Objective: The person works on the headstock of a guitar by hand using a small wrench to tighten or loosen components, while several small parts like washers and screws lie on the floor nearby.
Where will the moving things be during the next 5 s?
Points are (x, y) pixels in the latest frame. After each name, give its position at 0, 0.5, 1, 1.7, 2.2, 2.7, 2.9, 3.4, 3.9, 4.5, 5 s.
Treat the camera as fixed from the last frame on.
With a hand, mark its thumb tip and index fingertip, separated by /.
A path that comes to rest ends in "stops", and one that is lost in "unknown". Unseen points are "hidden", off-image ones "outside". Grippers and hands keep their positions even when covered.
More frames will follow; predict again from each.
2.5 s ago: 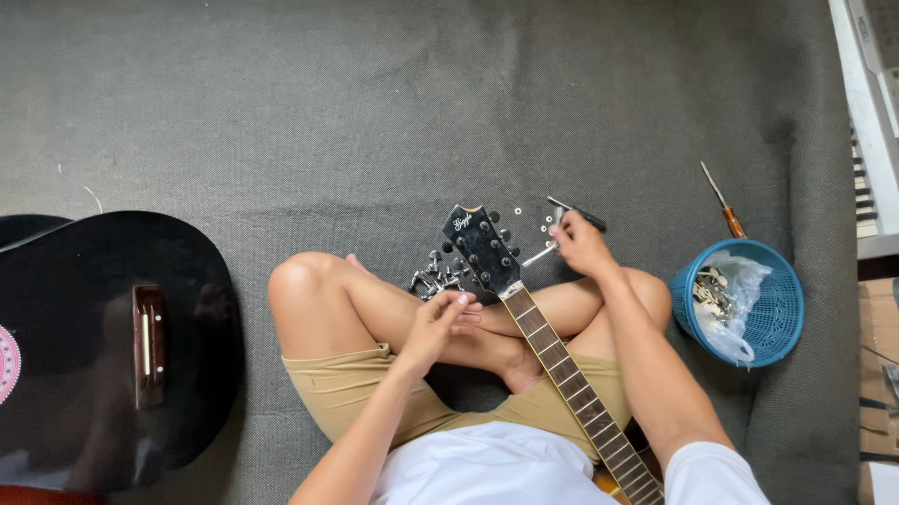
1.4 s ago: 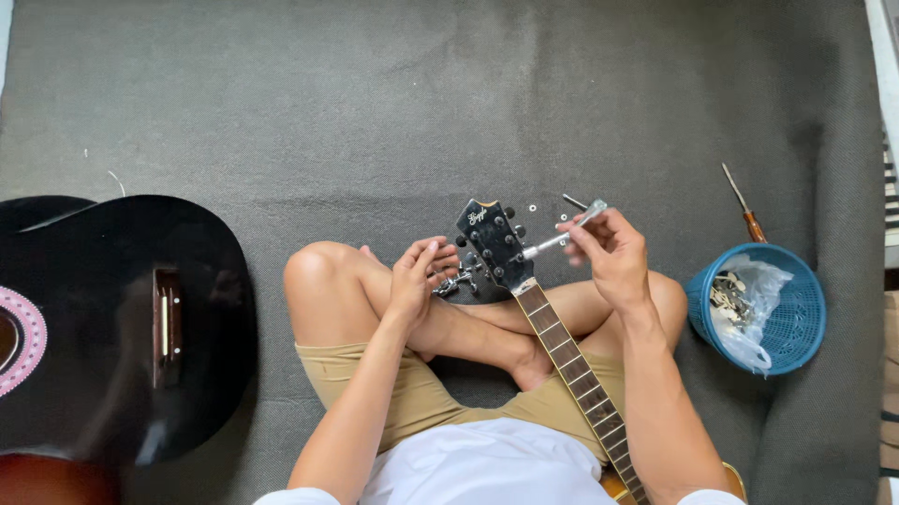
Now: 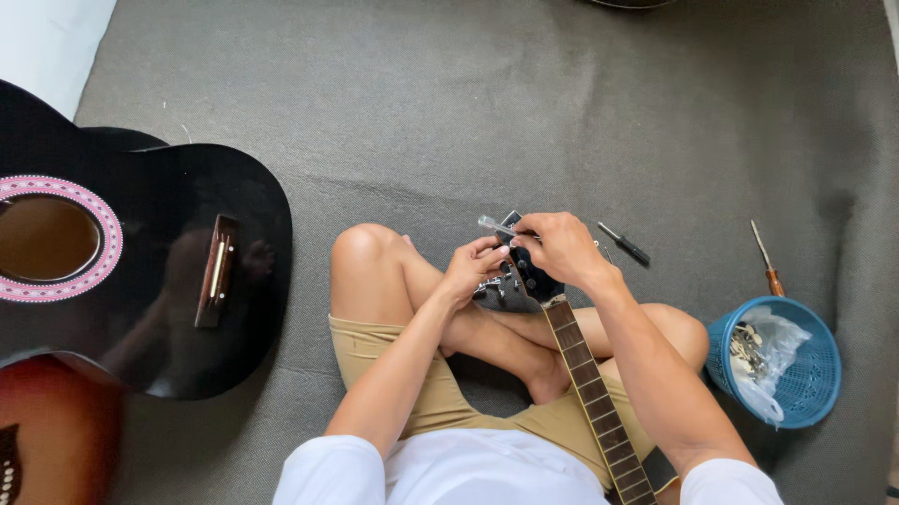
guitar with black headstock: (584, 372) (583, 369) (585, 372) (583, 371) (584, 352) (591, 344) (573, 347) (572, 342) (562, 341) (566, 345) (580, 360)
right hand: (519, 238)/(519, 233) (517, 244)/(520, 244) (516, 246)/(516, 244) (523, 250)/(508, 238) (510, 231)/(504, 230) (521, 221)/(531, 217) (529, 208)/(513, 218) (524, 205)/(511, 229) (519, 205)/(511, 236) (508, 206)/(515, 241) (505, 225)/(517, 239)

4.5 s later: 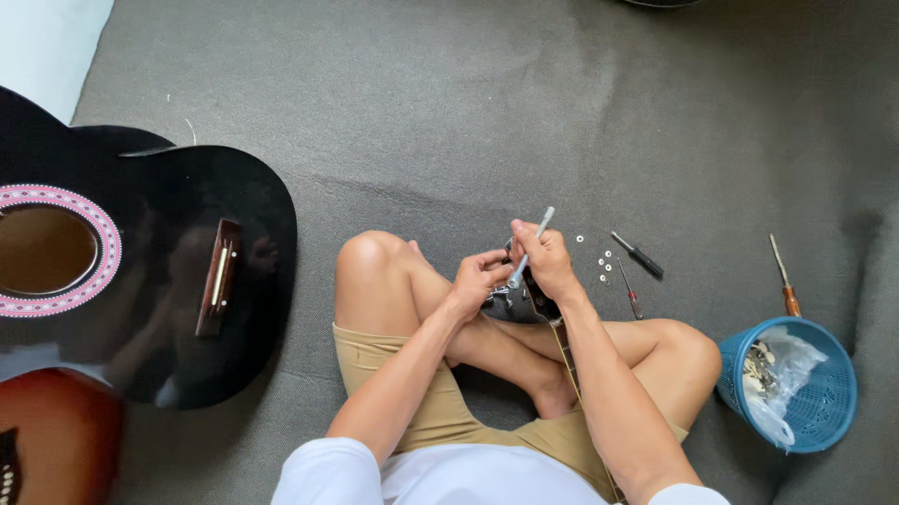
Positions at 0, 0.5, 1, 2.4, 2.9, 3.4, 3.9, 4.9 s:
silver T-handle socket wrench: (531, 247) (523, 248) (534, 258) (518, 249) (517, 244) (508, 259) (520, 261) (534, 252)
guitar with black headstock: (573, 368) (587, 383) (592, 388) stops
right hand: (518, 220)/(524, 256) (514, 239)/(525, 253) (514, 247)/(529, 261) (534, 269)/(533, 264) (533, 266)/(536, 264) (534, 272)/(528, 266) (539, 256)/(534, 256) (540, 259)/(539, 252)

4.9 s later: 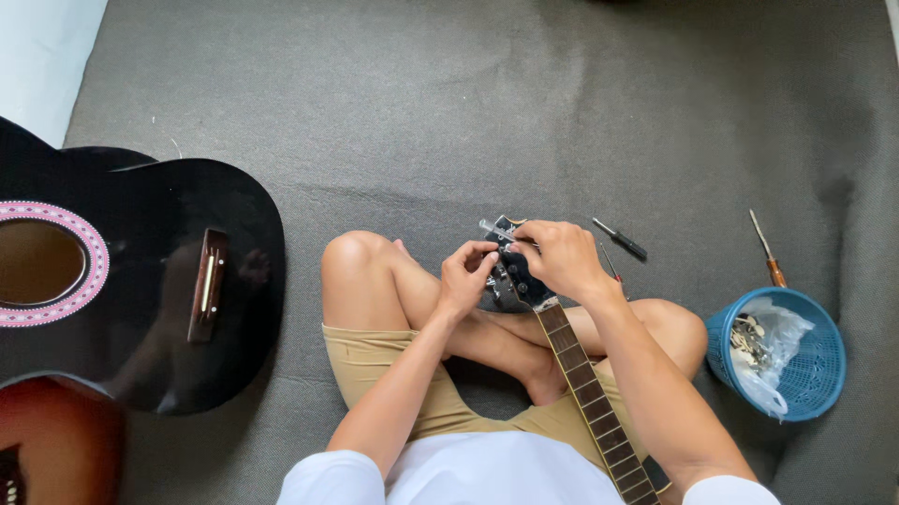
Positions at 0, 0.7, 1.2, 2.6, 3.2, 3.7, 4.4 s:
guitar with black headstock: (582, 375) (580, 373) (581, 372) (580, 344) stops
right hand: (517, 243)/(516, 237) (510, 240)/(511, 243) (526, 241)/(508, 208) (505, 249)/(504, 244) stops

